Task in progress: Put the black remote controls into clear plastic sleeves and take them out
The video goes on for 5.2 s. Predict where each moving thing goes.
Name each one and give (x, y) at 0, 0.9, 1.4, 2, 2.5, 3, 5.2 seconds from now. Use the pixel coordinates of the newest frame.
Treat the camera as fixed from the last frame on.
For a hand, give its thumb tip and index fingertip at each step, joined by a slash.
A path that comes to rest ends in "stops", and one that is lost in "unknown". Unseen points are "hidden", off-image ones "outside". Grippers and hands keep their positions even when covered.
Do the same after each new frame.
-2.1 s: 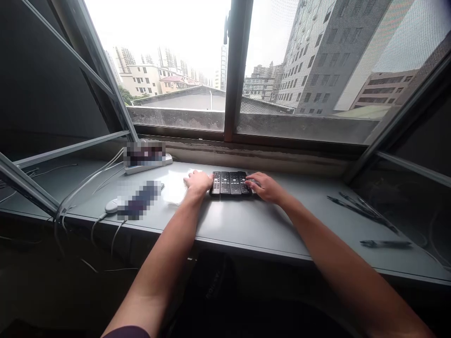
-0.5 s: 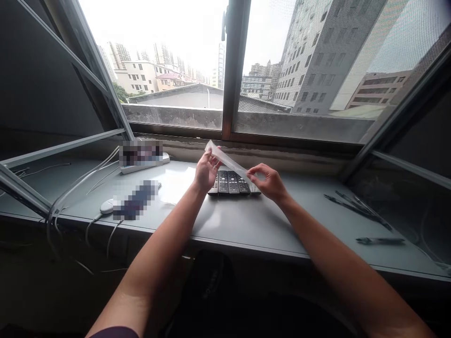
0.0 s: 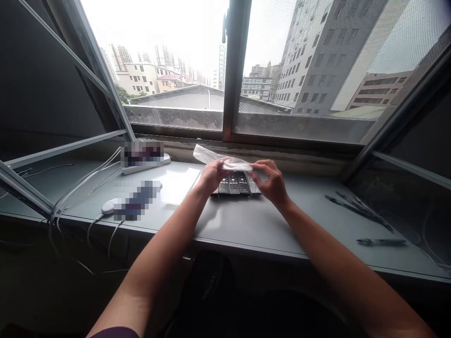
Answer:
left hand: (225, 161)/(228, 158) (229, 163)/(227, 162) (231, 163)/(229, 163) (232, 164)/(232, 163) (222, 159)/(229, 159) (207, 157)/(215, 155) unknown
right hand: (252, 172)/(249, 167) (241, 186)/(237, 178) (238, 190)/(233, 176) (239, 190)/(232, 174) (238, 192)/(231, 171) (237, 194)/(229, 175) (249, 176)/(237, 166)

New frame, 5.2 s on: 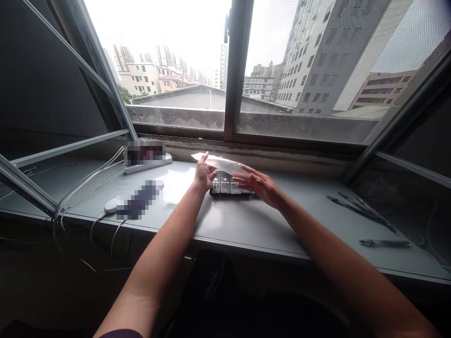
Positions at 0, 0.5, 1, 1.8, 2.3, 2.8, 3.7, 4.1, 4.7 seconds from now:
clear plastic sleeve: (221, 164) (219, 167) (219, 164) (217, 161) (216, 162) (217, 162) (213, 161) (218, 166) (208, 165)
black remote control: (245, 187) (245, 187) (245, 187) (245, 173) (254, 166) (252, 168) (254, 169) (251, 160) (262, 161)
right hand: (250, 176)/(239, 166) (251, 174)/(237, 169) (242, 191)/(241, 175) (253, 172)/(249, 169) (261, 169)/(265, 165) (254, 175)/(251, 170) (258, 167)/(250, 171) (261, 165)/(250, 165) (260, 168)/(252, 167)

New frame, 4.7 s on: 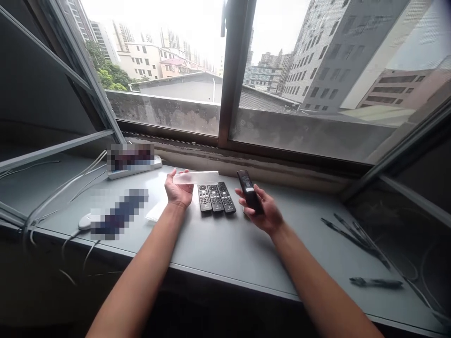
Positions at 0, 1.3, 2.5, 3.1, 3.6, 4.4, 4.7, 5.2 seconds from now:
clear plastic sleeve: (197, 177) (201, 178) (196, 179) (202, 175) (202, 172) (200, 169) (201, 173) (202, 176)
black remote control: (250, 192) (246, 188) (231, 193) (227, 192) (225, 196) (217, 193) (215, 196) (214, 190)
left hand: (176, 170)/(180, 172) (180, 169)/(185, 172) (174, 171)/(183, 170) (211, 178)/(211, 170) (214, 176)/(212, 167) (210, 172)/(216, 171) (212, 172)/(212, 173) (210, 171)/(214, 169)
right hand: (252, 186)/(244, 185) (251, 184)/(248, 190) (239, 195)/(237, 191) (237, 196)/(235, 191) (232, 198)/(229, 192) (224, 205)/(227, 210) (218, 209)/(222, 213) (219, 208)/(220, 208)

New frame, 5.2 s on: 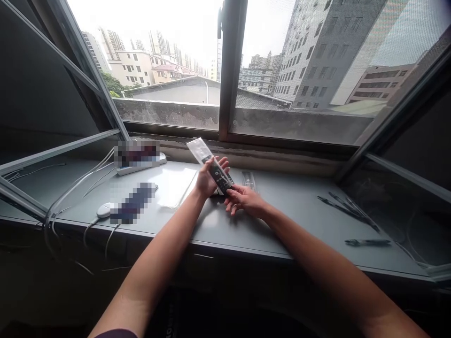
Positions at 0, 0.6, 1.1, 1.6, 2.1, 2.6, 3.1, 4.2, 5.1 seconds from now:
clear plastic sleeve: (208, 163) (217, 170) (217, 178) (211, 178) (221, 178) (218, 174) (229, 174) (226, 171) (233, 183)
black remote control: (219, 176) (218, 172) (219, 181) (214, 180) (222, 179) (220, 176) (229, 176) (226, 172) (233, 184)
left hand: (215, 158)/(218, 158) (224, 164)/(225, 164) (216, 161)/(217, 161) (207, 161)/(206, 158) (225, 164)/(229, 161) (221, 163)/(221, 172) (234, 169)/(241, 177) (232, 169)/(235, 166) (229, 184)/(228, 179)
right hand: (225, 190)/(226, 192) (224, 194)/(227, 192) (225, 198)/(227, 196) (226, 194)/(227, 195) (224, 198)/(224, 204) (226, 202)/(220, 197) (232, 191)/(230, 198) (232, 184)/(235, 172) (240, 185)/(240, 182)

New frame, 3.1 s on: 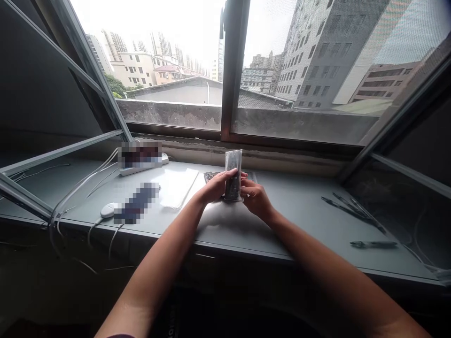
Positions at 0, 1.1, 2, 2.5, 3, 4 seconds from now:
clear plastic sleeve: (233, 175) (230, 171) (236, 183) (241, 183) stops
black remote control: (233, 177) (230, 172) (236, 184) (241, 184) stops
left hand: (237, 170)/(244, 178) (235, 170)/(238, 166) (232, 185)/(231, 180) (217, 170)/(217, 172) (208, 176)/(203, 180) (231, 171)/(234, 166)
right hand: (235, 191)/(233, 199) (235, 184)/(238, 173) (243, 186)/(243, 182) (245, 184)/(243, 184) (244, 185)/(242, 185) (232, 194)/(232, 183)

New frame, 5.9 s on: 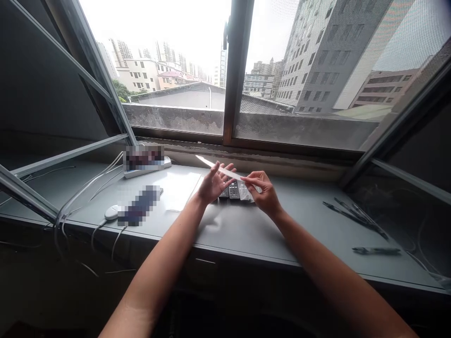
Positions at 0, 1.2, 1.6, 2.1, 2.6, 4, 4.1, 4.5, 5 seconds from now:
clear plastic sleeve: (227, 173) (231, 178) (232, 178) (231, 179) (230, 178) (216, 181) (216, 179) (216, 181) (218, 183)
left hand: (219, 163)/(228, 162) (230, 172)/(234, 170) (227, 171)/(232, 169) (227, 169)/(235, 170) (222, 167)/(231, 168) (192, 167)/(200, 162) (195, 165)/(202, 162) (196, 164)/(205, 162) (196, 166)/(202, 166)
right hand: (246, 184)/(240, 179) (242, 189)/(238, 183) (240, 190)/(236, 182) (237, 194)/(233, 178) (235, 197)/(233, 174) (233, 203)/(227, 184) stops

